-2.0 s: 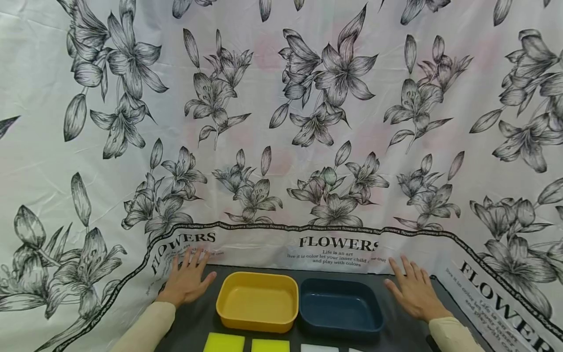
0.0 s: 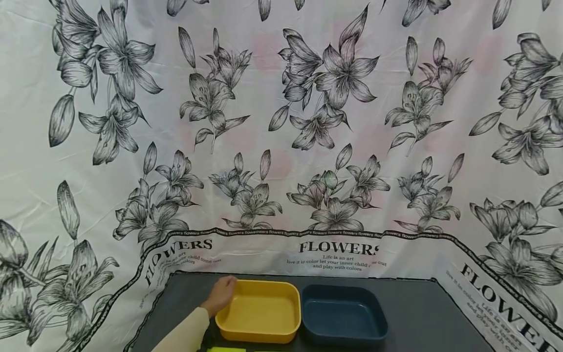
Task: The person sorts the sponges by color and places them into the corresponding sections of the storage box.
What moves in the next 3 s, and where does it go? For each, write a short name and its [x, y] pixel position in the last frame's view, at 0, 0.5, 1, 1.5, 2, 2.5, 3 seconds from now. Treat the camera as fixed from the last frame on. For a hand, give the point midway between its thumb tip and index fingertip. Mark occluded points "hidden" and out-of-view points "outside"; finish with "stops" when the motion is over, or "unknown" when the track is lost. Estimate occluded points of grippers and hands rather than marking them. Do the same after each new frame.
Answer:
white sponge: hidden [319, 303] [261, 293] [249, 303] [243, 308] stops

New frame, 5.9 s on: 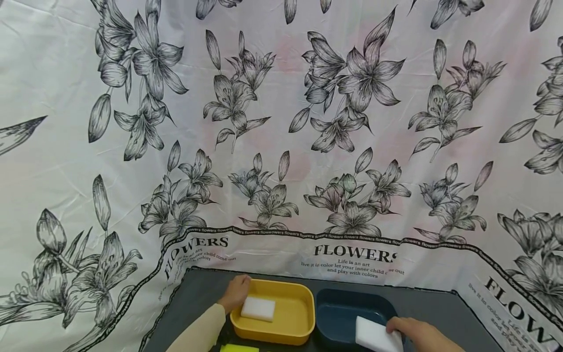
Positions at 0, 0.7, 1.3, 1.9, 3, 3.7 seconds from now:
white sponge: [377, 335] [313, 295] [278, 297] [259, 303] stops
right hand: [388, 340] [324, 301] [288, 301] [272, 304] [289, 299] [332, 325]

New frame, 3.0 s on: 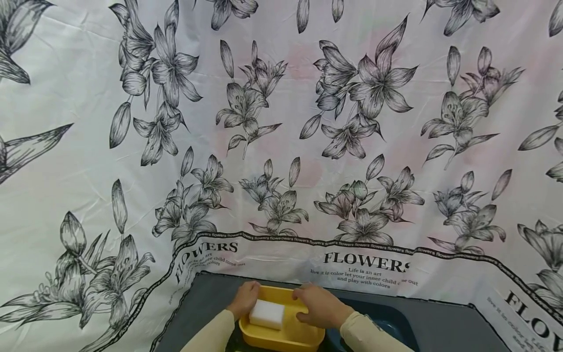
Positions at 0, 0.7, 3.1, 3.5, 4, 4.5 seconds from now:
white sponge: hidden hidden [347, 334] [325, 318] [310, 310] [302, 316]
right hand: [298, 307] [343, 335] [360, 342] [338, 323] [321, 313] [315, 316]

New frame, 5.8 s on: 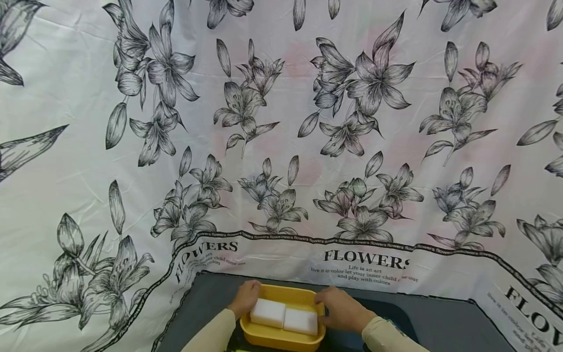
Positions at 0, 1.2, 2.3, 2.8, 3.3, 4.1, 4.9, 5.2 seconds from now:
white sponge: hidden hidden hidden hidden [346, 348] [318, 310] [305, 306] [303, 307]
right hand: [320, 310] outside unknown

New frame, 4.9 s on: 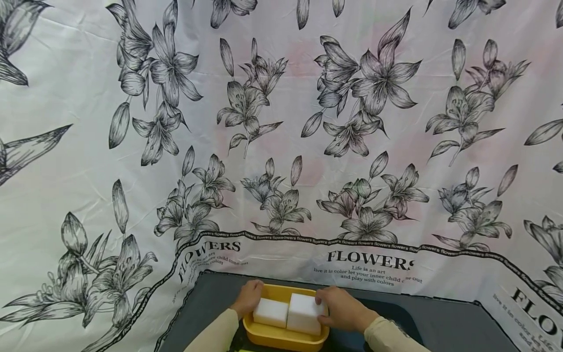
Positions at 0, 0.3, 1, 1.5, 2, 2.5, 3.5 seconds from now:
white sponge: [307, 307] [306, 308] [305, 316] [308, 319] stops
left hand: [268, 286] [268, 286] [267, 286] [268, 281] [262, 268] [259, 262] [298, 327]
right hand: [321, 310] [321, 312] [320, 319] [325, 308] [357, 298] [382, 287] [405, 291]

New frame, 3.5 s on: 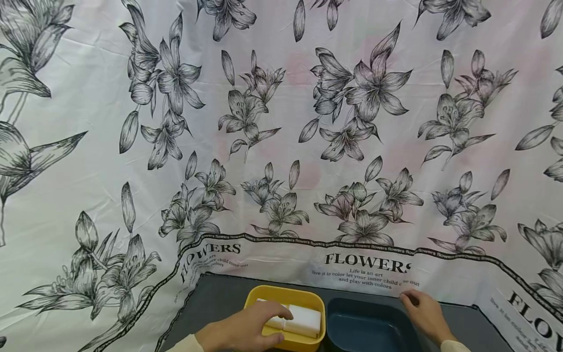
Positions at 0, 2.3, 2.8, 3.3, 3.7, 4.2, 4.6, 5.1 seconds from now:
yellow sponge: hidden hidden hidden [319, 343] [328, 338] [340, 332] [348, 328] [355, 326]
right hand: [401, 293] [398, 307] stops

